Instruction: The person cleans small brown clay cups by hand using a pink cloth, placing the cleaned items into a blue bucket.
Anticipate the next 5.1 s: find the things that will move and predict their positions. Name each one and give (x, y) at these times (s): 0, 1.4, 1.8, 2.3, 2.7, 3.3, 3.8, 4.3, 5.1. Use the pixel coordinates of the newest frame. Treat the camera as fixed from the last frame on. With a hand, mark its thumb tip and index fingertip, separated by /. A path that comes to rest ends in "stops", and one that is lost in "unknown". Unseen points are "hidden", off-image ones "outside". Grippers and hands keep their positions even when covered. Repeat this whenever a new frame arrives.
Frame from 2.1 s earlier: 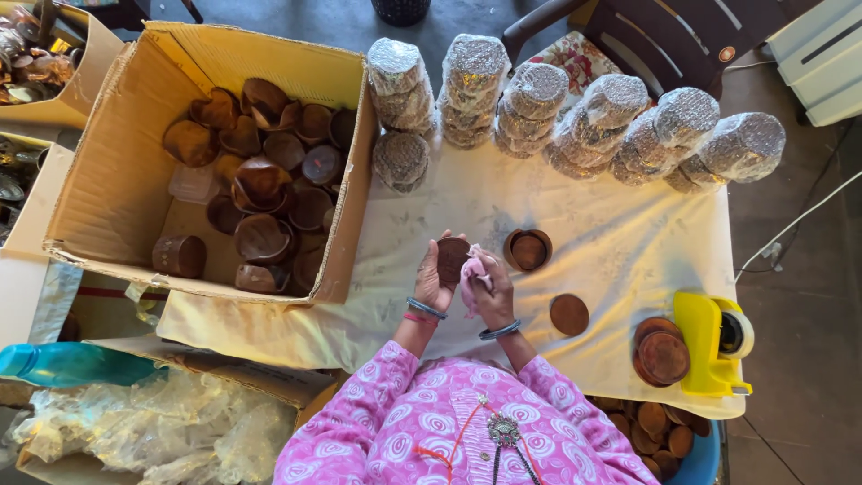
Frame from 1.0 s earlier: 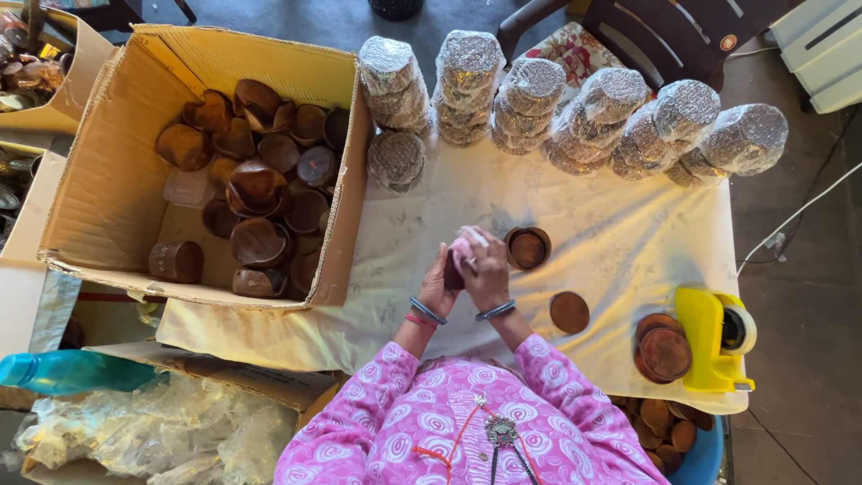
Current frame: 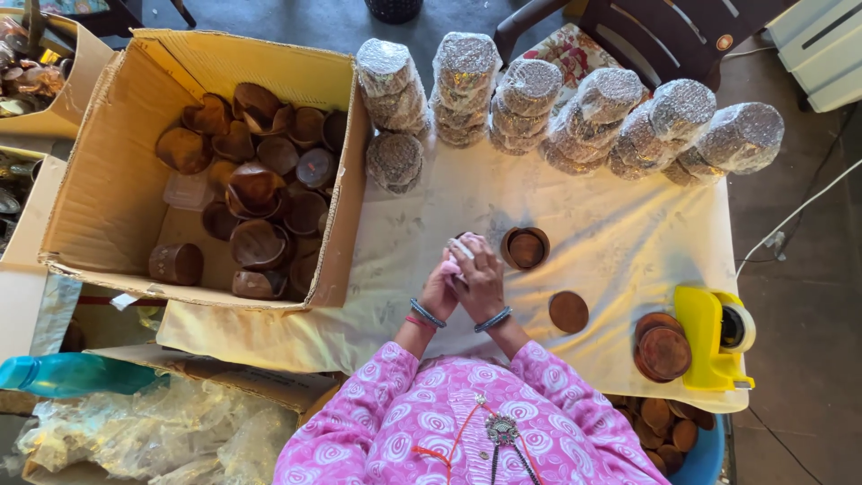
pink cloth: (458, 259) (595, 275) (595, 275) (595, 275) (595, 275) (595, 275) (595, 275) (581, 271) (578, 274)
brown clay disc: (454, 261) (503, 265) (524, 242) stops
left hand: (457, 262)/(464, 240) (471, 279)/(472, 269) (460, 279)/(467, 278) (462, 281)/(469, 282) (465, 284)/(472, 285) (465, 285)/(471, 286) (465, 285)/(472, 287) stops
right hand: (451, 274)/(453, 243) (520, 272)/(519, 277) (537, 245)/(544, 251) (545, 256)/(550, 260) (521, 265)/(526, 218) (525, 270)/(526, 217) (522, 273)/(520, 222) (587, 292)/(596, 289) (539, 314)/(563, 298)

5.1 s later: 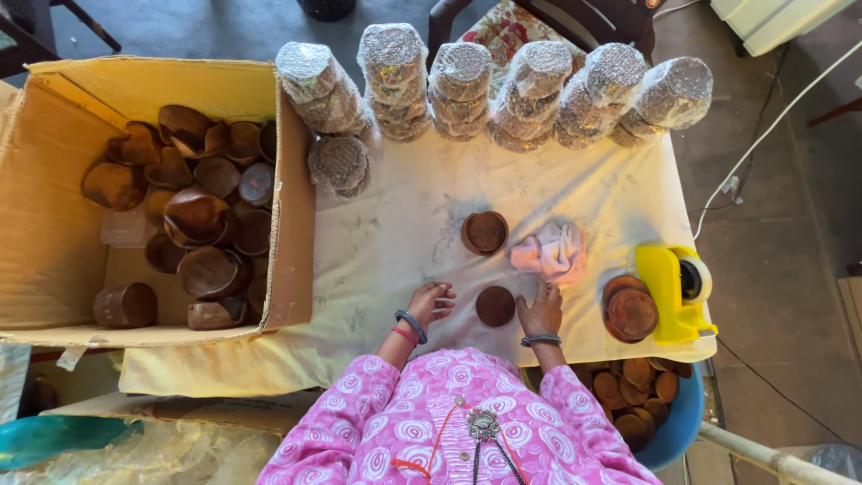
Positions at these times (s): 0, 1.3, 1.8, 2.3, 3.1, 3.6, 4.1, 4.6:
pink cloth: (550, 252) (545, 247) (454, 268) (419, 263) (496, 337) (535, 374) (401, 283) (400, 280)
brown clay disc: (494, 306) (415, 292) (411, 294) (388, 309) (400, 292) (408, 298) (391, 296) (382, 289)
left hand: (443, 285)/(449, 286) (409, 258)/(439, 254) (411, 255)/(445, 246) (405, 257)/(428, 249) (395, 269)/(415, 260) (402, 266)/(425, 259) (382, 262)/(414, 251) (380, 260)/(405, 246)
right hand: (517, 297)/(537, 278) (527, 248)/(555, 232) (457, 270)/(455, 249) (429, 284)/(416, 265) (513, 284)/(508, 270) (548, 372)/(538, 364) (410, 303)/(397, 286) (409, 302)/(395, 286)

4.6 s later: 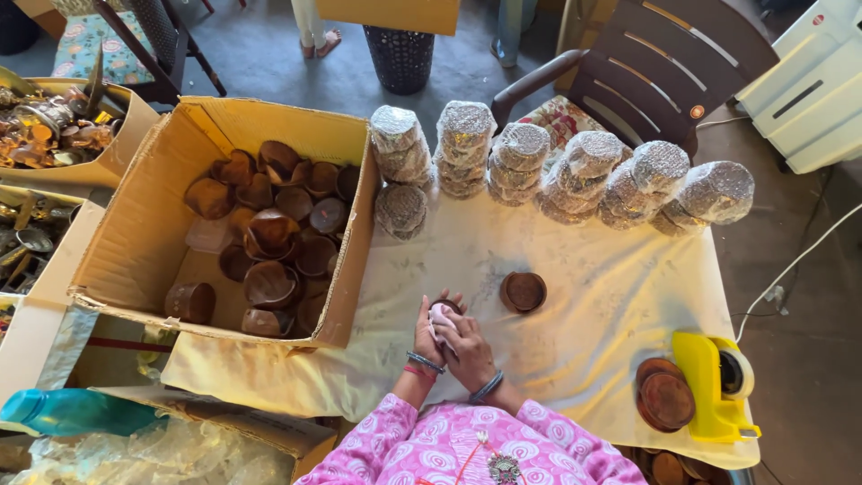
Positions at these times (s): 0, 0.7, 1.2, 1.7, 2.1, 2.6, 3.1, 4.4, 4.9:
pink cloth: (440, 319) (445, 311) (440, 304) (449, 319) (456, 308) (460, 295) (483, 328) (563, 404) (580, 389)
brown clay disc: (448, 311) (445, 323) (443, 323) (443, 319) (444, 316) (451, 311) (458, 298) (526, 289) (537, 294)
left hand: (422, 298)/(447, 289) (425, 299)/(457, 294) (433, 303)/(448, 291) (433, 297)/(445, 299) (430, 298)/(452, 292) (435, 297)/(454, 295) (448, 300)/(443, 289) (512, 289)/(507, 285) (513, 306)/(507, 288)
right hand: (445, 342)/(435, 324) (449, 329)/(440, 306) (445, 326)/(440, 304) (453, 332)/(456, 305) (461, 321)/(457, 292) (464, 310)/(459, 284) (482, 319)/(481, 308) (567, 392)/(566, 387) (579, 380)/(580, 370)

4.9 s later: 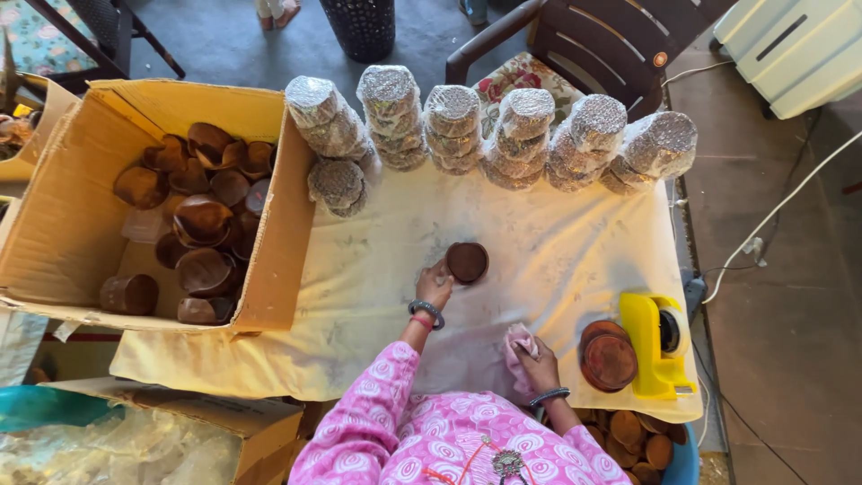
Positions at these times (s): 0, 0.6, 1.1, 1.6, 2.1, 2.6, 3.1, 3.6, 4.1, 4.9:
pink cloth: (519, 353) (520, 322) stops
brown clay disc: (467, 261) (469, 262) (463, 263) (464, 265) (463, 264) (513, 360) (570, 427) hidden hidden hidden
left hand: (451, 275)/(446, 258) (412, 318)/(419, 315) (413, 322)/(421, 319) (412, 324)/(422, 321) (409, 324)/(418, 322) (397, 319)/(405, 316) (396, 317)/(402, 315) (387, 313)/(393, 311) (373, 316)/(378, 314) (374, 320)/(378, 318)
right hand: (514, 344)/(517, 335) (477, 293)/(485, 247) (468, 289)/(467, 242) (468, 290)/(467, 245) (463, 285)/(471, 242) (489, 369)/(523, 345) (549, 422)/(588, 425) (606, 434)/(613, 448) (532, 460)/(546, 448) (527, 451)/(531, 456)

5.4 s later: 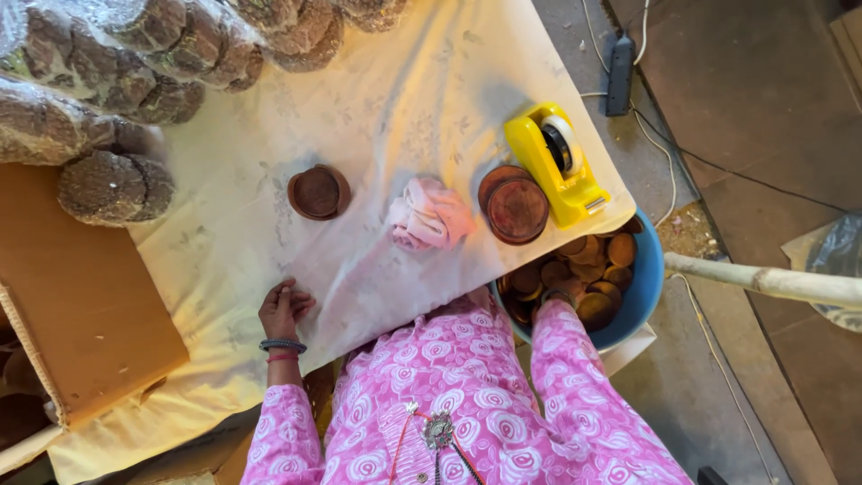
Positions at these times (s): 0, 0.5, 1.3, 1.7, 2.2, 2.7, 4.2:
pink cloth: (430, 216) (430, 216) (430, 216) (430, 216) (430, 216) (403, 217) (438, 172)
brown clay disc: hidden hidden hidden (480, 269) (409, 141) (400, 146) (412, 162)
brown clay disc: hidden hidden hidden (448, 301) (322, 185) (304, 212) (304, 212)
left hand: (285, 286)/(292, 280) (288, 284)/(295, 277) (291, 276)/(296, 268) (300, 262)/(296, 256) (322, 283)/(324, 275) (314, 281)/(318, 272) (302, 251)/(319, 243)
right hand: (549, 277)/(572, 280) (527, 264)/(548, 251) (523, 276)/(533, 264) (481, 268)/(489, 252) (407, 146)/(413, 134) (408, 223)/(405, 202) (434, 160)/(443, 144)

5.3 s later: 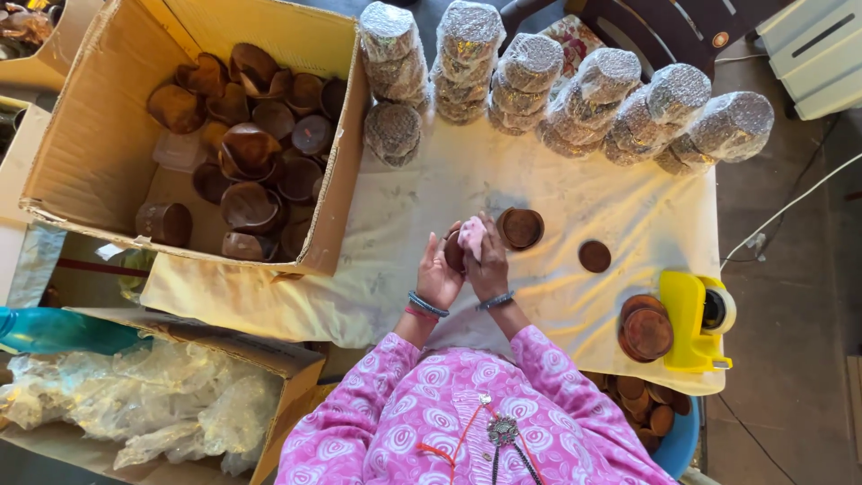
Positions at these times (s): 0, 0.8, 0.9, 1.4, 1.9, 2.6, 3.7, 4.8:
pink cloth: (471, 237) (469, 241) (467, 236) (458, 247) (457, 254) (464, 242) (581, 299) (581, 299)
brown clay disc: (457, 251) (462, 249) (461, 246) hidden hidden (454, 258) (518, 250) (518, 233)
left hand: (430, 235)/(459, 223) (457, 221)/(478, 220) (453, 218)/(483, 217) (445, 220)/(473, 209) (449, 229)/(473, 228) (444, 235)/(470, 227) (468, 268)/(472, 264) (438, 288)/(448, 289)
right hand: (467, 245)/(475, 221) (468, 242)/(473, 233) (462, 243)/(470, 226) (454, 256)/(461, 228) (460, 256)/(463, 242) (461, 255)/(462, 231) (533, 254)/(532, 252) (535, 231)/(539, 231)

